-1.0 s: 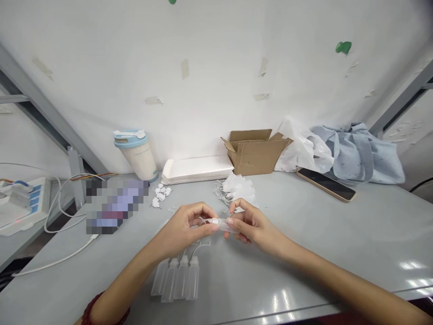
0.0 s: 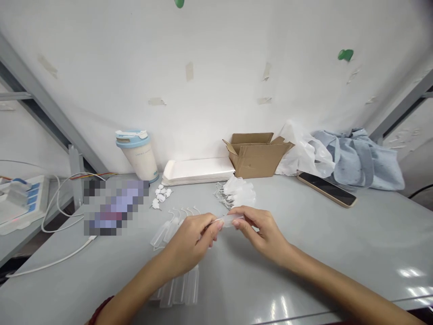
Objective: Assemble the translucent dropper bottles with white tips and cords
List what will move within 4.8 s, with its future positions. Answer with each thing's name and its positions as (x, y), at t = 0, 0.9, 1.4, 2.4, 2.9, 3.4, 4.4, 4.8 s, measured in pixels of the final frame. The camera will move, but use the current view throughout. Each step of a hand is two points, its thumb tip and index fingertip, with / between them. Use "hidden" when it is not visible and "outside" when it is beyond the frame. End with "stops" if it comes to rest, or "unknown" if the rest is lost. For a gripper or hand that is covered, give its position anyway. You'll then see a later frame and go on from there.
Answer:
translucent dropper bottle with cord: (229, 220) (230, 228) (250, 188) hidden hidden hidden hidden hidden
translucent dropper bottle with cord: (191, 286) (191, 286) (191, 286) (191, 286) (212, 260) (221, 223) (222, 224) (224, 228)
small white dropper tip: hidden hidden hidden (166, 207) (189, 202) (215, 215) (214, 217) (217, 224)
left hand: (221, 222)/(215, 242) (222, 233)/(216, 244) (172, 189)/(172, 191) (161, 209)/(166, 211) (189, 203)/(191, 204) (215, 215)/(220, 212) (213, 215)/(216, 221) (218, 221)/(217, 231)
right hand: (234, 219)/(228, 220) (230, 224)/(228, 235) (247, 189)/(243, 184) (204, 318)/(192, 282) (210, 287)/(207, 268) (230, 240)/(224, 241) (227, 225)/(233, 227) (229, 229)/(232, 230)

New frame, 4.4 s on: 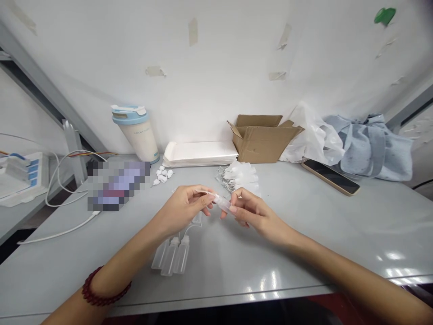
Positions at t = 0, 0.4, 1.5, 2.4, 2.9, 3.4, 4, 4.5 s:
translucent dropper bottle with cord: (224, 204) (226, 208) (230, 204) (233, 209) (233, 212) (231, 208) (252, 180) (248, 174)
small white dropper tip: (216, 198) (219, 204) (222, 202) (223, 208) (224, 211) (223, 207) hidden hidden
left hand: (215, 196)/(217, 202) (220, 201)/(218, 211) (222, 203)/(222, 202) (223, 207)/(226, 217) (226, 216)/(225, 226) (226, 207)/(220, 227) (200, 186)/(198, 190) (164, 179)/(164, 176)
right hand: (230, 206)/(235, 208) (230, 210)/(234, 211) (230, 211)/(229, 203) (231, 210)/(235, 204) (234, 204)/(235, 208) (234, 212)/(226, 208) (250, 177)/(245, 176) (251, 173)/(248, 167)

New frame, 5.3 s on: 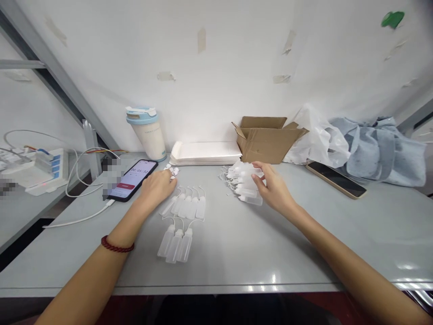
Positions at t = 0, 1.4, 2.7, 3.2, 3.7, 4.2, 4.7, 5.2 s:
translucent dropper bottle with cord: (201, 208) (212, 201) (217, 199) (220, 203) (220, 201) stops
small white dropper tip: (173, 176) (198, 179) (208, 190) (211, 194) (213, 190) stops
left hand: (174, 177)/(172, 178) (202, 183)/(198, 182) (212, 187)/(211, 192) (213, 193)/(212, 192) (215, 190)/(213, 198) (217, 194)/(219, 188) (216, 191)/(218, 181) (216, 189)/(216, 189)
right hand: (254, 173)/(251, 165) (210, 216)/(206, 209) (230, 204)/(221, 209) (230, 209)/(218, 213) (237, 210)/(219, 211) stops

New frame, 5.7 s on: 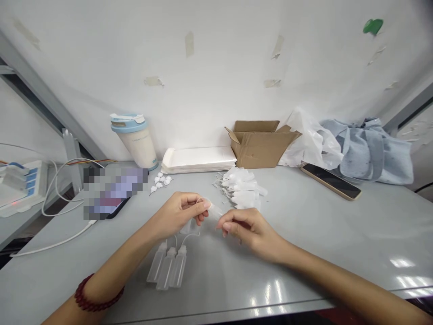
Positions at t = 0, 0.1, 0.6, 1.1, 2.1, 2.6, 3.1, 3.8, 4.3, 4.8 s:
translucent dropper bottle with cord: (216, 213) (219, 212) (221, 209) (223, 213) (225, 213) (226, 201) (225, 206) (215, 225) (215, 225) (227, 205)
translucent dropper bottle with cord: (177, 268) (177, 268) (177, 268) (177, 268) (177, 268) (177, 268) (177, 268) (183, 266) (198, 249) (221, 215)
small white dropper tip: (208, 206) (210, 205) (212, 207) (214, 212) (216, 209) (220, 197) (219, 200) (206, 217) (206, 217) (218, 200)
small white dropper tip: hidden hidden hidden hidden hidden hidden (156, 192) (184, 196) (191, 196) (192, 196)
left hand: (211, 202)/(208, 217) (212, 202)/(208, 217) (213, 201)/(209, 223) (218, 211)/(217, 227) (214, 208)/(213, 218) (148, 186)/(150, 185) (159, 196)/(155, 199) (187, 197)/(183, 196) (195, 197)/(190, 197) (196, 197)/(191, 197)
right hand: (225, 224)/(218, 232) (229, 217)/(225, 224) (229, 212)/(225, 212) (227, 208)/(229, 226) (226, 219)/(224, 211) (234, 209)/(223, 206) (221, 227)/(215, 215) (186, 314)/(179, 276) (194, 286)/(197, 265) (216, 228)/(217, 224)

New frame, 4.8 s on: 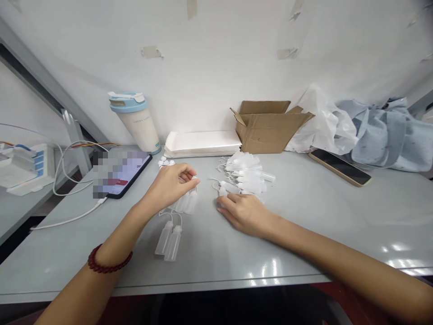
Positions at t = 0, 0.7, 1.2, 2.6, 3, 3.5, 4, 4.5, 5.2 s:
translucent dropper bottle with cord: (225, 198) (217, 198) (214, 201) (219, 197) (222, 194) (221, 194) (224, 193) (225, 191) (227, 196)
small white dropper tip: (196, 179) (203, 184) (206, 191) (211, 192) (214, 189) (211, 195) (215, 189) (217, 189) (219, 195)
left hand: (200, 179)/(195, 179) (208, 189)/(207, 180) (209, 194)/(207, 195) (216, 188)/(210, 199) (216, 190)/(214, 185) (218, 181)/(209, 204) (219, 188)/(215, 187) (218, 186)/(215, 198) (221, 194)/(215, 210)
right hand: (220, 209)/(220, 206) (227, 210)/(217, 212) (225, 215)/(216, 215) (226, 207)/(220, 194) (228, 199)/(219, 196) (233, 199)/(225, 191) (228, 197)/(224, 193) (231, 193)/(229, 194) (230, 202)/(232, 201)

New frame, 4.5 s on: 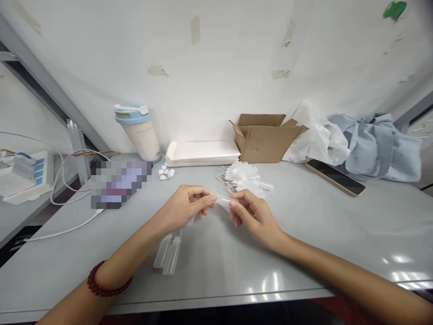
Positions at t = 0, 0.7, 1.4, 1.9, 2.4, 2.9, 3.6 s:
small white dropper tip: (216, 199) (219, 205) (218, 198) (221, 206) (220, 210) (223, 205) (223, 191)
left hand: (218, 196)/(215, 207) (221, 204)/(215, 220) (217, 196)/(210, 213) (225, 206)/(222, 219) (224, 200)/(219, 222) (223, 198)/(215, 222) (206, 183)/(204, 192)
right hand: (231, 203)/(228, 204) (229, 213)/(232, 211) (232, 198)/(234, 208) (235, 200)/(239, 212) (237, 206)/(231, 203) (239, 206)/(231, 208) (233, 203)/(232, 198)

